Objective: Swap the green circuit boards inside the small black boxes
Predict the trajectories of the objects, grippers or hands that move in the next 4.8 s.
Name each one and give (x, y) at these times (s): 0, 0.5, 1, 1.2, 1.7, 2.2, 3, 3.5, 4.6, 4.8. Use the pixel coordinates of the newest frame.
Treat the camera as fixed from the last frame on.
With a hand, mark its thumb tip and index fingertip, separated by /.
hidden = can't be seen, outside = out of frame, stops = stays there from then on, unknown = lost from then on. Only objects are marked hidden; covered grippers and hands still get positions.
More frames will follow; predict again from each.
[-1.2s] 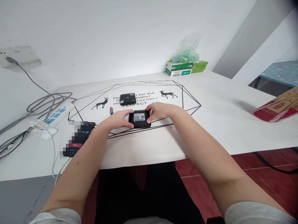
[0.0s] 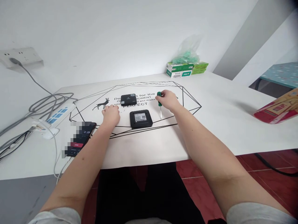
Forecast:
green and black screwdriver: (160, 101) (144, 103) (140, 104) (139, 104) (141, 101) (148, 101) (149, 99) (140, 104) (144, 101) (144, 101)
left hand: (120, 112)/(121, 109) (120, 114)/(123, 114) (120, 115)/(125, 114) (119, 115)/(123, 113) (119, 110)/(124, 110) (126, 113)/(132, 113) (126, 112)/(133, 112) (117, 111)/(123, 109) (127, 113)/(128, 114) (125, 112)/(128, 114)
right hand: (156, 99)/(158, 97) (144, 102)/(148, 100) (141, 105)/(143, 102) (140, 105)/(143, 102) (143, 100)/(145, 99) (148, 98)/(151, 98) (150, 96)/(153, 96) (140, 104)/(142, 101) (146, 99)/(147, 98) (146, 99)/(148, 97)

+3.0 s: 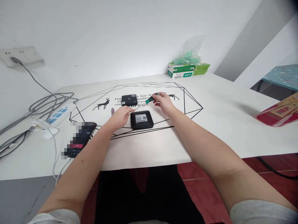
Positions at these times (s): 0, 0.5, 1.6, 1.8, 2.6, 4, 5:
green and black screwdriver: (150, 100) (141, 104) (145, 102) (145, 102) (146, 105) (141, 103) (160, 95)
left hand: (126, 113)/(133, 113) (117, 112)/(123, 109) (127, 114)/(129, 114) (126, 113)/(128, 114) (132, 115)/(134, 114) (136, 124)/(134, 111) (142, 131)/(142, 112)
right hand: (151, 97)/(153, 96) (141, 104)/(143, 101) (146, 100)/(148, 98) (147, 99)/(149, 98) (147, 102)/(146, 100) (141, 101)/(143, 97) (161, 89)/(162, 87)

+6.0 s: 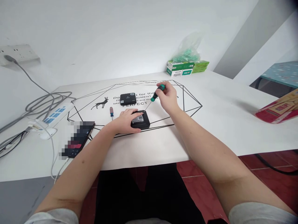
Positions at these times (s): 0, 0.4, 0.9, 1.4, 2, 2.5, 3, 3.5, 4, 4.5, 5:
green and black screwdriver: (155, 96) (155, 96) (155, 96) (158, 96) (158, 98) (155, 96) (155, 97) (157, 95) (154, 98) (148, 99) (148, 99)
left hand: (140, 131)/(142, 114) (140, 131)/(142, 115) (140, 131)/(143, 115) (140, 131)/(142, 115) (140, 131)/(142, 112) (141, 130)/(142, 112) (141, 130)/(142, 114) (140, 131)/(140, 111) (139, 136)/(138, 109) (140, 135)/(135, 109) (139, 136)/(134, 108)
right hand: (157, 91)/(157, 87) (157, 91)/(157, 87) (156, 91)/(156, 87) (159, 90)/(159, 87) (159, 93)/(159, 90) (157, 91)/(158, 88) (156, 92)/(156, 90) (159, 89)/(160, 87) (152, 95)/(155, 87) (148, 93)/(147, 87) (150, 92)/(145, 89)

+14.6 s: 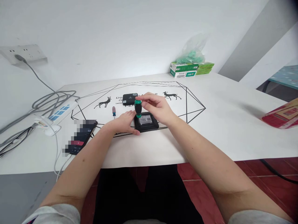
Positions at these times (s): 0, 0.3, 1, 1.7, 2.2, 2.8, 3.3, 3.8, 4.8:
black box cover with white label: (146, 120) (146, 120) (146, 120) (150, 125) stops
black box base with green circuit board: (147, 128) (147, 128) (147, 128) (151, 133) stops
green and black screwdriver: (138, 110) (140, 109) (142, 105) (145, 102) (144, 104) stops
right hand: (140, 104)/(135, 100) (138, 107)/(140, 101) (140, 101)/(143, 95) (143, 98)/(145, 91) (141, 101)/(142, 95) (142, 100)/(141, 95) (142, 100)/(138, 95) (143, 98)/(141, 95) (145, 97)/(141, 94)

